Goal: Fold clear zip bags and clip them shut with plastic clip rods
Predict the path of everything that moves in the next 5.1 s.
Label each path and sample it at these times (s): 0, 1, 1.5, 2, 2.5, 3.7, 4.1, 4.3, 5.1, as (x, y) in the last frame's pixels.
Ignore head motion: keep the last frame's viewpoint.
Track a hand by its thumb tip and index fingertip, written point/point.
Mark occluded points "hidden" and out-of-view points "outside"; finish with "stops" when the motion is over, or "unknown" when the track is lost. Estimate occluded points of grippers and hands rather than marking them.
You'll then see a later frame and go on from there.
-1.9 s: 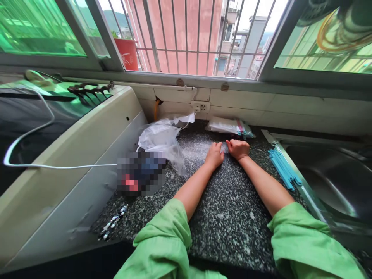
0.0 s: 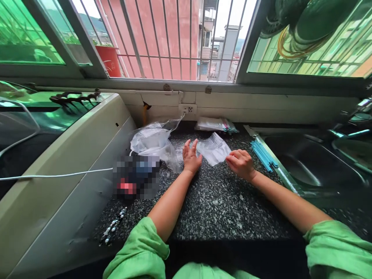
clear zip bag: (213, 149) (212, 156) (208, 177) (205, 188) (204, 187) (201, 177) (198, 177) (199, 177) (205, 175)
left hand: (200, 155)/(197, 141) (206, 161)/(209, 163) (200, 175)/(204, 175) (204, 181)/(209, 181) (195, 204)/(200, 201) (191, 178)/(187, 172) (187, 181)/(187, 171) (191, 184)/(193, 180) (195, 186)/(195, 187)
right hand: (226, 158)/(226, 160) (231, 169)/(229, 162) (226, 177)/(222, 165) (222, 179)/(221, 180) (224, 181)/(223, 183) (221, 176)/(223, 181) (221, 179)/(222, 179) (219, 186)/(217, 184) (226, 176)/(227, 180)

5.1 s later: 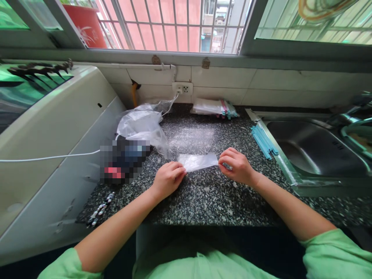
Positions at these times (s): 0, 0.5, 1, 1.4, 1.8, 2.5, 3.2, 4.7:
clear zip bag: (198, 161) (210, 202) (206, 184) (206, 181) (201, 171) (199, 172) stops
blue plastic clip rod: hidden hidden hidden hidden hidden (263, 141) (241, 137) (202, 158)
left hand: (185, 173)/(186, 174) (190, 204)/(182, 213) (191, 166)/(192, 168) (211, 166)/(209, 173) (201, 157)/(203, 159) (200, 156)/(199, 160) (198, 154)/(197, 157) (197, 153)/(195, 159)
right hand: (220, 163)/(220, 167) (233, 165)/(238, 169) (220, 164)/(225, 166) (217, 159)/(218, 160) (214, 157)/(219, 161) (263, 152)/(272, 156) (249, 146)/(252, 150) (217, 164)/(218, 167)

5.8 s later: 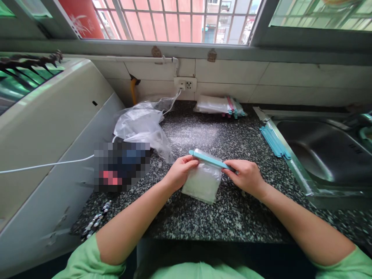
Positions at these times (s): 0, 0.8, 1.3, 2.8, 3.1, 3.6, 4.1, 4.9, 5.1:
clear zip bag: (203, 178) (200, 180) (200, 179) (201, 178) (201, 178) (200, 176) (199, 173) stops
blue plastic clip rod: (210, 160) (208, 162) (209, 162) (209, 162) (209, 161) (212, 158) (224, 158) (230, 155) (230, 155)
left hand: (201, 163)/(201, 163) (193, 152)/(194, 165) (193, 152)/(194, 165) (191, 150)/(193, 162) (191, 150)/(193, 161) (190, 150)/(192, 159) (187, 146)/(188, 154) (181, 146)/(183, 149) (181, 146)/(183, 150)
right hand: (223, 168)/(223, 166) (222, 169)/(220, 169) (223, 169)/(221, 169) (223, 168)/(221, 166) (223, 168)/(220, 165) (227, 165)/(223, 162) (231, 160)/(229, 157) (233, 156)/(231, 152) (233, 156)/(231, 153)

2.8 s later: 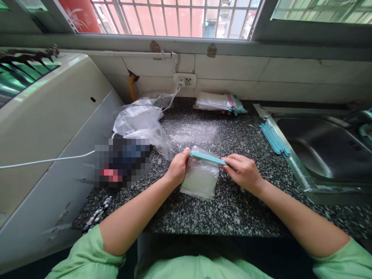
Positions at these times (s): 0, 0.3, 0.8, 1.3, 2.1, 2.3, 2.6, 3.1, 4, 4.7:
clear zip bag: (201, 174) (200, 174) (200, 172) (198, 169) (196, 167) (196, 166) (196, 167) (199, 164) (205, 171) (202, 164)
blue plastic clip rod: (209, 158) (208, 157) (211, 154) (223, 154) (230, 151) (230, 151) (231, 152) (230, 153) (231, 156) (227, 158)
left hand: (191, 147)/(192, 158) (191, 146)/(192, 157) (189, 146)/(191, 155) (186, 143)/(188, 150) (180, 143)/(182, 146) (180, 142)/(182, 146) (181, 142)/(182, 147) (192, 149)/(190, 151) (201, 157)/(200, 159) (198, 152)/(195, 151)
right hand: (223, 164)/(220, 162) (223, 164)/(219, 161) (226, 162)/(223, 159) (230, 157)/(228, 153) (233, 152)/(231, 149) (233, 152)/(231, 149) (231, 154)/(230, 150) (228, 155)/(228, 153) (227, 157)/(229, 154) (224, 161)/(224, 158)

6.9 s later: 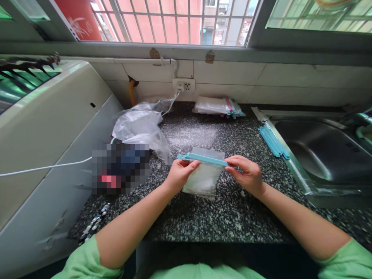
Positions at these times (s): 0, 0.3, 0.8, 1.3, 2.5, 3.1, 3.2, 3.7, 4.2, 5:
clear zip bag: (204, 173) (204, 173) (204, 176) (205, 173) (201, 188) (201, 188) (203, 187) (214, 171) (206, 184) (203, 166)
blue plastic clip rod: (204, 159) (202, 159) (202, 158) (204, 157) (210, 168) (210, 167) (211, 166) (219, 149) (212, 165) (207, 149)
left hand: (200, 162)/(199, 165) (201, 162)/(200, 165) (202, 163)/(199, 163) (195, 154)/(190, 163) (203, 163)/(198, 167) (202, 162)/(198, 166) (204, 164)/(199, 167) (209, 173)/(203, 180) (203, 162)/(200, 165) (202, 154)/(199, 157)
right hand: (226, 167)/(223, 163) (226, 167)/(221, 162) (226, 167)/(220, 163) (228, 165)/(222, 161) (218, 177)/(224, 183) (218, 176)/(223, 182) (218, 175)/(225, 181) (228, 160)/(231, 166) (218, 174)/(222, 177) (223, 159)/(221, 155)

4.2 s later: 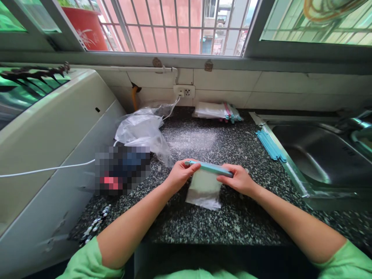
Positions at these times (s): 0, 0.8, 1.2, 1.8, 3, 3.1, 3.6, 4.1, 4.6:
clear zip bag: (205, 186) (202, 168) (214, 130) (214, 107) (210, 110) stops
blue plastic clip rod: (210, 167) (206, 152) (221, 121) (224, 105) (222, 110) stops
left hand: (202, 164)/(199, 168) (201, 156)/(198, 159) (204, 134)/(202, 136) (209, 116)/(205, 107) (208, 151)/(213, 142) (200, 155)/(205, 147) (166, 150)/(167, 142) stops
right hand: (216, 176)/(220, 179) (222, 161)/(219, 158) (228, 132)/(228, 131) (225, 114)/(227, 115) (204, 134)/(207, 140) (194, 138)/(197, 143) (165, 112)/(166, 113) (158, 102)/(158, 104) (150, 101)/(150, 104)

